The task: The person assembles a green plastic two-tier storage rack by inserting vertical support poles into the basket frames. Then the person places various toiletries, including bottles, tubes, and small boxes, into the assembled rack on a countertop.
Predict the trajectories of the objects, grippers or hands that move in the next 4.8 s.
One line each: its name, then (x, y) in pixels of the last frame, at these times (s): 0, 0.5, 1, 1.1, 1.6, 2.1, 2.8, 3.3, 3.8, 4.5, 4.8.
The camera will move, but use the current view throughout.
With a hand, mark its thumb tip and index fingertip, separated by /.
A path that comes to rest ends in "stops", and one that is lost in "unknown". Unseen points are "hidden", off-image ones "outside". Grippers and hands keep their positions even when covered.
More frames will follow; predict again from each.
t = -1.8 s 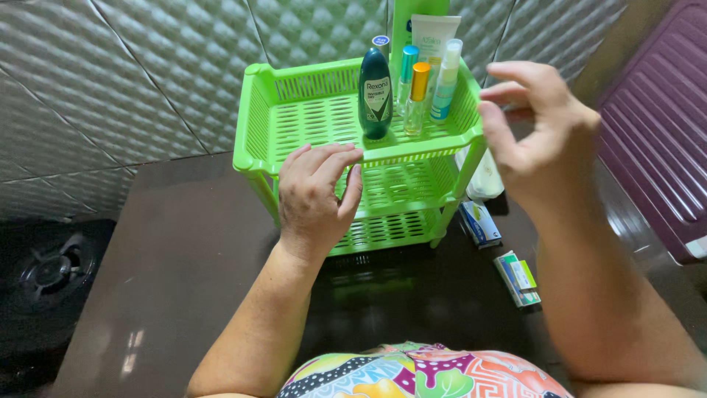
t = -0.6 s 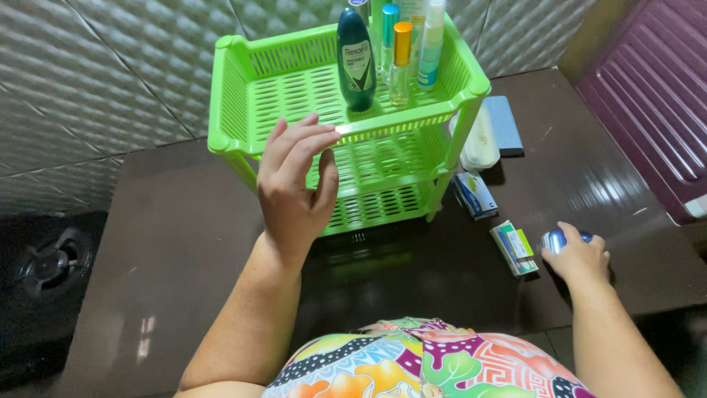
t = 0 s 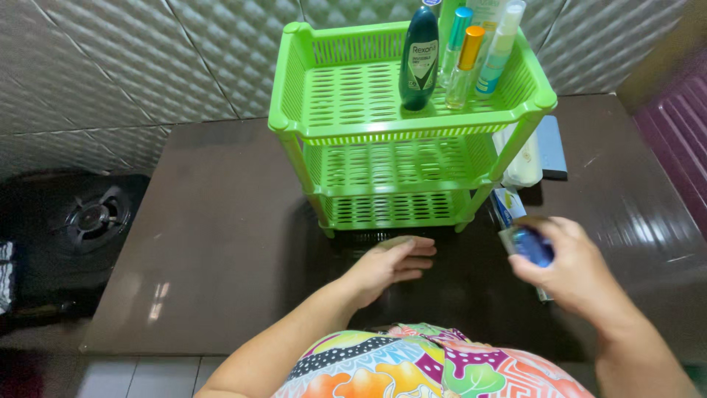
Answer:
small blue-teal case: (532, 245) (390, 211) (342, 151) (341, 151) (343, 154) (349, 143) stops
translucent square case: (513, 240) (372, 245) (351, 238) (350, 238) (352, 237) (363, 218) (350, 171) (355, 159) stops
green and white medicine packs: (544, 291) (544, 291) (544, 291) (544, 291) (544, 291) (544, 291) (544, 291) (544, 291) (538, 253) (424, 146) (420, 144)
left hand: (410, 238)/(430, 241) (351, 218)/(399, 225) (326, 218)/(374, 219) (324, 219)/(373, 220) (326, 217)/(376, 218) (339, 205)/(386, 206) (337, 215)/(378, 219) (365, 215)/(392, 223) (384, 220)/(403, 225) (373, 232)/(391, 232) (353, 235)/(370, 235)
right hand: (518, 262)/(529, 221) (387, 236)/(384, 178) (344, 169)/(341, 131) (346, 168)/(343, 126) (348, 173)/(348, 140) (378, 245)/(365, 208) (364, 188)/(355, 164) (457, 268)/(457, 257) (521, 269)/(536, 239) (431, 166)/(423, 134) (416, 121)/(420, 111)

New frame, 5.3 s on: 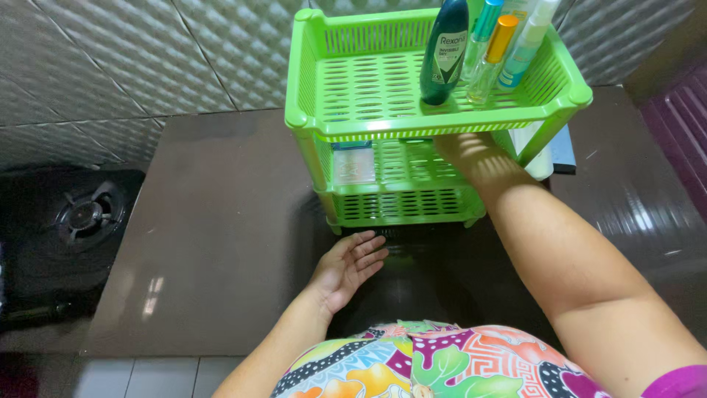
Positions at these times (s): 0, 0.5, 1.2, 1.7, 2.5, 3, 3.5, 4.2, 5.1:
green and white medicine packs: (415, 138) (424, 150) (426, 167) stops
blue and white medicine box: (523, 199) (523, 199) (518, 202) (530, 222) (416, 141) (417, 148) (437, 151) stops
translucent oblong case: (536, 157) (536, 157) (536, 157) (536, 157) (536, 157) (536, 157) (536, 157) (520, 153) (481, 267)
left hand: (354, 236)/(372, 234) (364, 233)/(381, 235) (371, 224)/(388, 226) (364, 227)/(379, 228) (395, 172)/(401, 156) (404, 179)/(400, 157) (419, 166)/(403, 155) (383, 228)/(381, 219) (375, 242)/(372, 231)
right hand: (426, 131)/(430, 119) (416, 164)/(406, 140) (510, 216)/(529, 194) (525, 235)/(536, 214) (431, 150)/(438, 137) (443, 140)/(440, 129) (451, 194)/(438, 180) (501, 159)/(537, 134) (484, 299)/(498, 262)

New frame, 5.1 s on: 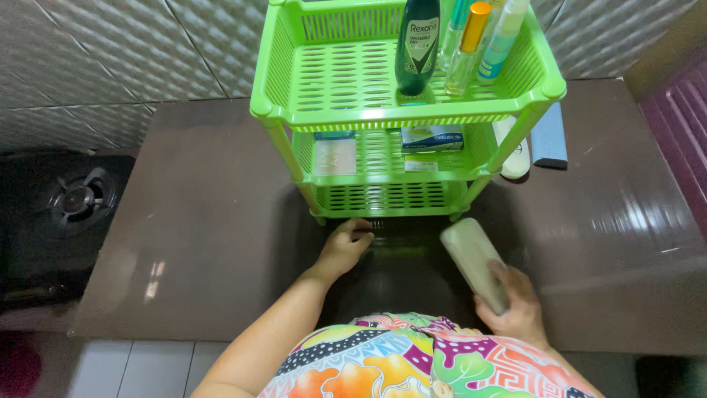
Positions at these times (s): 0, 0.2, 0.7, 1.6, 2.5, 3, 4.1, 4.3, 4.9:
translucent oblong case: (477, 263) (416, 228) hidden hidden hidden hidden hidden hidden hidden
white oblong case: (514, 151) (514, 151) (514, 151) (514, 151) (538, 168) (433, 213) (453, 193) (451, 193) (441, 193)
left hand: (371, 236)/(369, 225) (370, 238)/(366, 224) (352, 252)/(348, 234) (362, 244)/(357, 221) (362, 245)/(360, 217) (362, 240)/(359, 213) (361, 243)/(364, 216) (359, 243)/(363, 215) (358, 238)/(361, 212)
right hand: (478, 295)/(494, 258) (427, 263)/(431, 224) (384, 189)/(389, 165) (421, 222)/(413, 212) (531, 187)/(554, 172) (445, 241)/(451, 209) (424, 179)/(432, 157) (418, 171)/(430, 151) (534, 181)/(549, 169)

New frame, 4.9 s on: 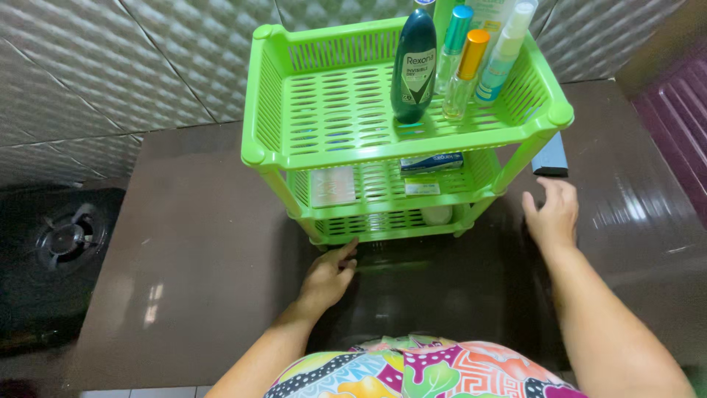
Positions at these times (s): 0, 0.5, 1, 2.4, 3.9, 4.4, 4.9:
green plastic tiered rack: (398, 138) (398, 138) (398, 138) (391, 141) (387, 146) (381, 146) (381, 146)
blue-grey flat case: (550, 154) (534, 148) (563, 244) (355, 222) stops
left hand: (354, 264)/(355, 238) (351, 257)/(351, 233) (351, 260)/(351, 234) (326, 256)/(314, 242) (324, 244)/(319, 235) (328, 251)/(312, 232) (316, 251)/(294, 232)
right hand: (526, 194)/(540, 181) (521, 151)/(542, 140) (602, 262)/(574, 243) (456, 241)/(454, 231) (464, 232)/(466, 217) (515, 205)/(515, 190) (409, 38)/outside

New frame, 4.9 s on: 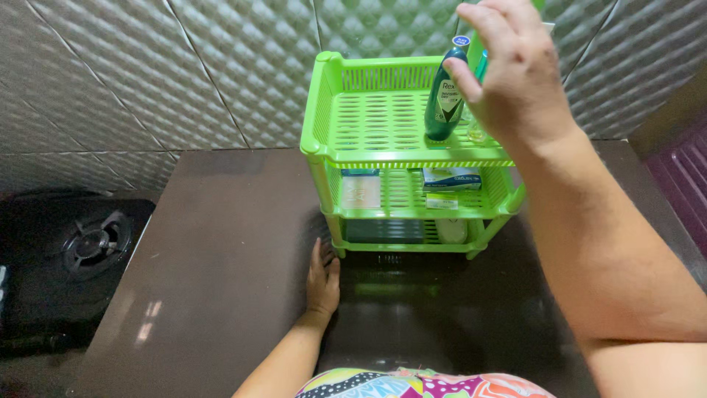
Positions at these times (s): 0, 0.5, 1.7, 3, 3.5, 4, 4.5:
dark green Rexona deodorant: (445, 96) (442, 96) (588, 242) hidden hidden (616, 244) (616, 244)
orange-capped perfume vial: (477, 132) (477, 132) (477, 132) (482, 112) (560, 82) (634, 232) (614, 275)
right hand: (460, 67)/(470, 18) (432, 91)/(438, 48) (591, 232)/(611, 217) (469, 96)/(482, 69) (551, 75)/(567, 45) (633, 221)/(657, 207) (607, 268)/(631, 253)

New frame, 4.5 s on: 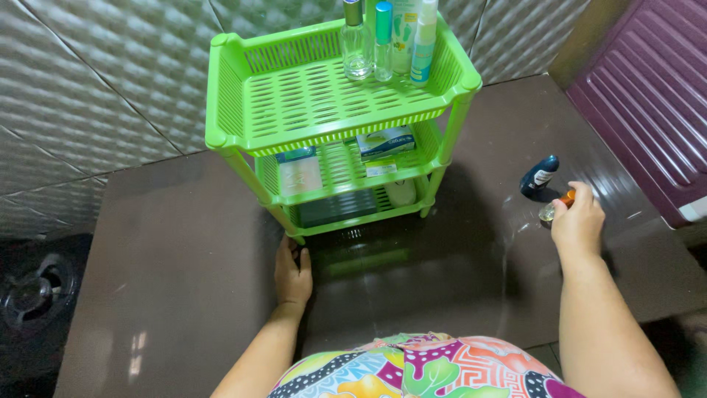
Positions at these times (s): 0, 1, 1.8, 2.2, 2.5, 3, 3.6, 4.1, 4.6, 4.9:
orange-capped perfume vial: (558, 207) (542, 212) stops
white and blue spray bottle: (423, 41) (423, 41) (432, 29) (545, 105) (510, 172) (511, 184) stops
teal-capped perfume vial: (383, 42) (383, 42) (383, 42) (383, 42) (383, 42) (383, 42) (383, 42) (386, 51) (493, 18) (559, 167)
right hand: (556, 201)/(574, 182) (571, 149)/(587, 135) (459, 24)/outside (556, 103)/(570, 82) (513, 164)/(517, 148) (511, 180)/(518, 161) (454, 35)/outside (383, 54)/(386, 15) (493, 39)/(507, 15) (552, 166)/(568, 148)

